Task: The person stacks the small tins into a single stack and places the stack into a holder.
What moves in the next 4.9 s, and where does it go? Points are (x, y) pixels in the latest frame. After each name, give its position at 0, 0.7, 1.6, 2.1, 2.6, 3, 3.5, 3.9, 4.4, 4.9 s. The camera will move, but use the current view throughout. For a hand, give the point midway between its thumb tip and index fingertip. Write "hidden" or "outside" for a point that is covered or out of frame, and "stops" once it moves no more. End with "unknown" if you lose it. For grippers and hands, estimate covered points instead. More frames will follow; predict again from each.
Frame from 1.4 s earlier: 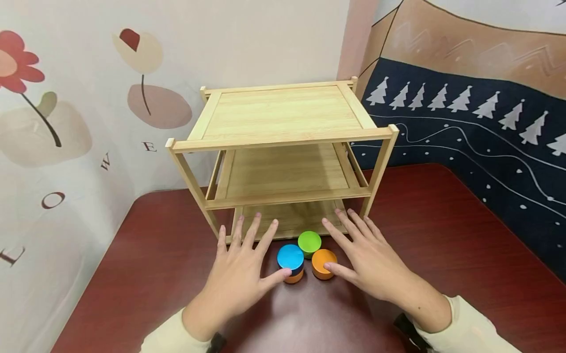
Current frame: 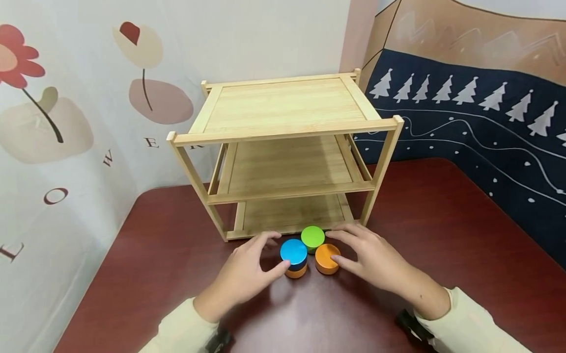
left hand: (277, 251) (277, 266) stops
right hand: (321, 248) (320, 258) (319, 264) stops

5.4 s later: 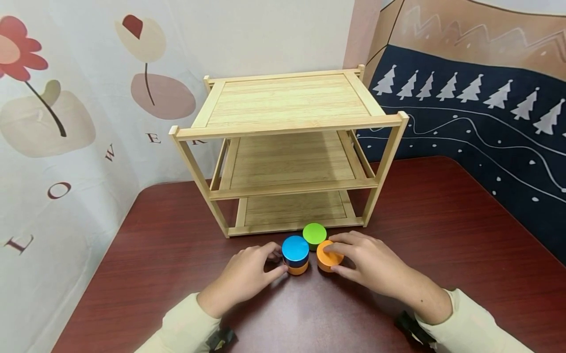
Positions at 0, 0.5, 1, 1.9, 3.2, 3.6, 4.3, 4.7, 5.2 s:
orange round tin: (330, 256) (330, 254) (329, 252) (329, 250) (321, 240) (316, 237) (306, 235) (301, 235) (296, 238)
right hand: (321, 262) (320, 259) (320, 257) (320, 255) (313, 243) (308, 240) (298, 239) (292, 240) (287, 243)

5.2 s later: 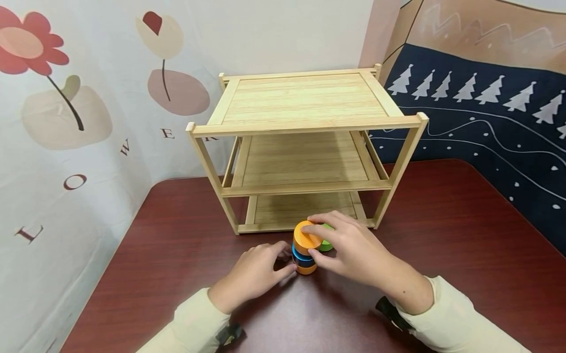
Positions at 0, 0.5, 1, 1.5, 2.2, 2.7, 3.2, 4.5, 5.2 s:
right hand: (299, 242) (298, 245) (297, 245) (297, 245) (301, 238) (306, 234) (309, 229) stops

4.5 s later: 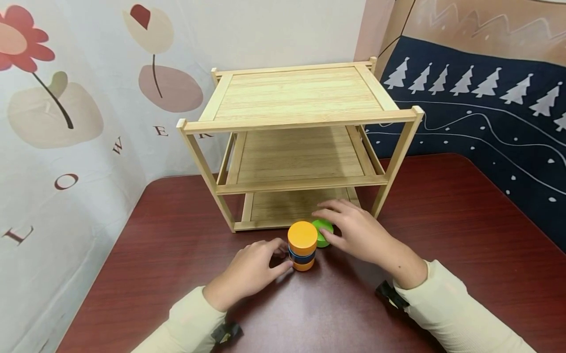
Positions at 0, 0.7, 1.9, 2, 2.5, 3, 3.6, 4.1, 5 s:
right hand: (308, 223) (309, 227) (310, 236) (310, 237) (311, 237) (311, 236) (312, 236) (312, 236) (315, 232)

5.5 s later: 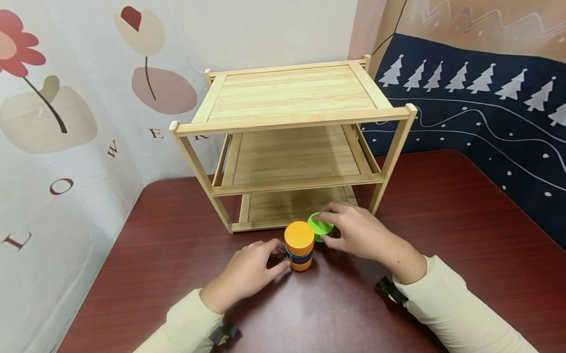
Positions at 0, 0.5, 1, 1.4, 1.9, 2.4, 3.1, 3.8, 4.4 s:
green round tin: (321, 227) (321, 224) (321, 221) (323, 218) (322, 216) (323, 214) (322, 210) (320, 209) (316, 211)
right hand: (310, 230) (311, 227) (311, 224) (312, 220) (312, 219) (312, 218) (312, 214) (311, 213) (307, 216)

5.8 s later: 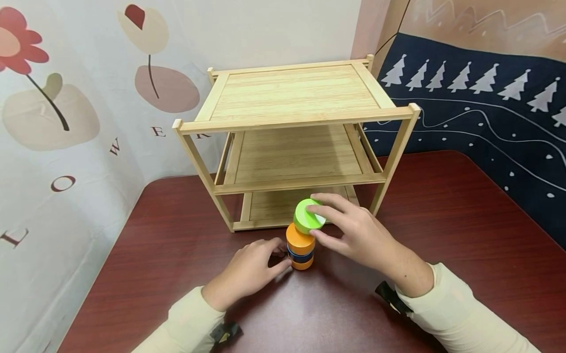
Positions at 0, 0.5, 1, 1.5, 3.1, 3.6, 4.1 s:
green round tin: (310, 217) (306, 220) (305, 223) (304, 224) stops
right hand: (300, 221) (298, 225) (296, 229) stops

